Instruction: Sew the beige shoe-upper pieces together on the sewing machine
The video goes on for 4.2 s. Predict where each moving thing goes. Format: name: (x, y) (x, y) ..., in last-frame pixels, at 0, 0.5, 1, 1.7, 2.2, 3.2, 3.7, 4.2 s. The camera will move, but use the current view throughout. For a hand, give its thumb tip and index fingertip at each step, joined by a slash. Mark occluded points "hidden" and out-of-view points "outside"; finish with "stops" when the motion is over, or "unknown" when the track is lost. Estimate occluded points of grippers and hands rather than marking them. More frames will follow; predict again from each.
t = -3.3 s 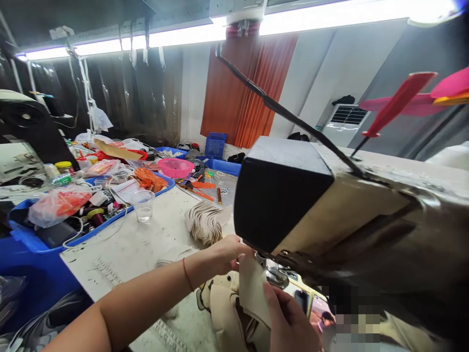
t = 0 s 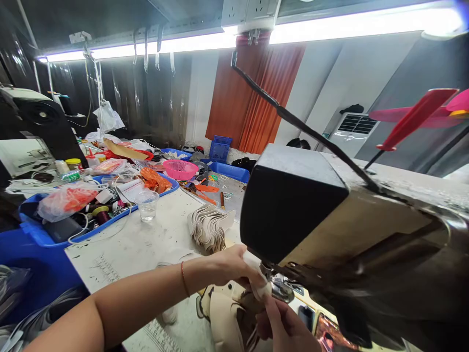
beige shoe-upper piece: (256, 279) (216, 240) (197, 221) hidden hidden hidden hidden hidden
beige shoe-upper piece: hidden (167, 283) (167, 283) (159, 289) (185, 343) (204, 310) (212, 350) (217, 343)
curved beige lining strip: (224, 321) (224, 321) (224, 321) (223, 314) (219, 318) (209, 328) outside (217, 349)

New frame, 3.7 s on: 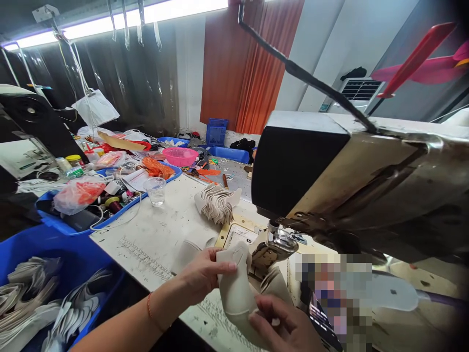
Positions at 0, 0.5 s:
right hand: (247, 311)/(245, 316) (255, 303)/(254, 299)

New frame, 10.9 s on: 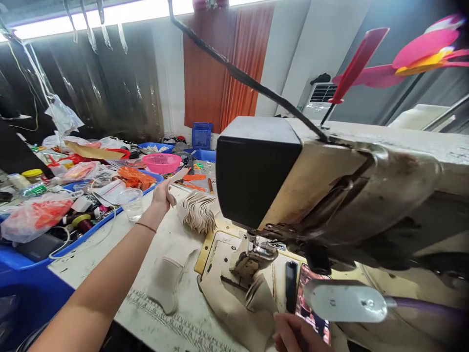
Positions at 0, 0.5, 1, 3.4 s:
beige shoe-upper piece: (173, 180) (187, 209) hidden hidden
beige shoe-upper piece: (167, 280) (167, 280) (149, 295) (223, 302)
curved beige lining strip: (174, 180) (189, 209) hidden hidden
curved beige lining strip: (224, 305) (224, 305) (223, 293) (236, 295)
left hand: (176, 180)/(179, 183) (185, 211)/(179, 208) (175, 258)/(173, 245) (235, 257)/(227, 255)

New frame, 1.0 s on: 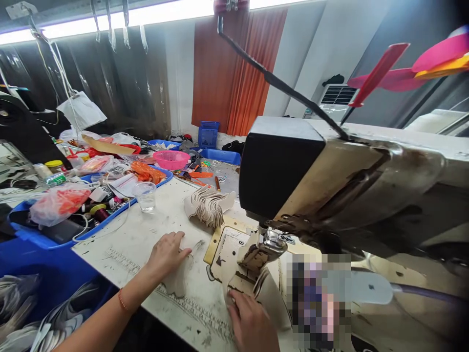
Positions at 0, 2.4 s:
beige shoe-upper piece: (175, 271) (248, 275)
curved beige lining strip: (233, 281) (250, 280)
left hand: (188, 247)/(184, 236) (248, 246)/(239, 245)
right hand: (235, 302)/(227, 295) (261, 273)/(261, 279)

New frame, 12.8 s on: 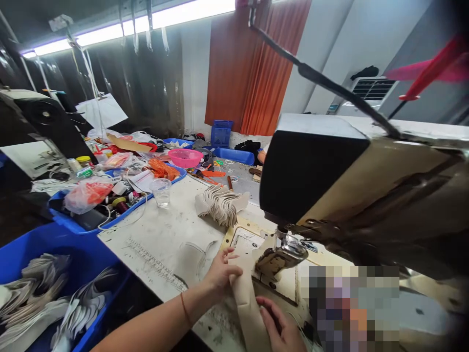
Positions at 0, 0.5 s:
bunch of beige lining strips: (247, 303) (243, 289)
left hand: (242, 271)/(238, 253) (217, 245)/(215, 232)
right hand: (261, 307)/(253, 300) (245, 305)/(254, 296)

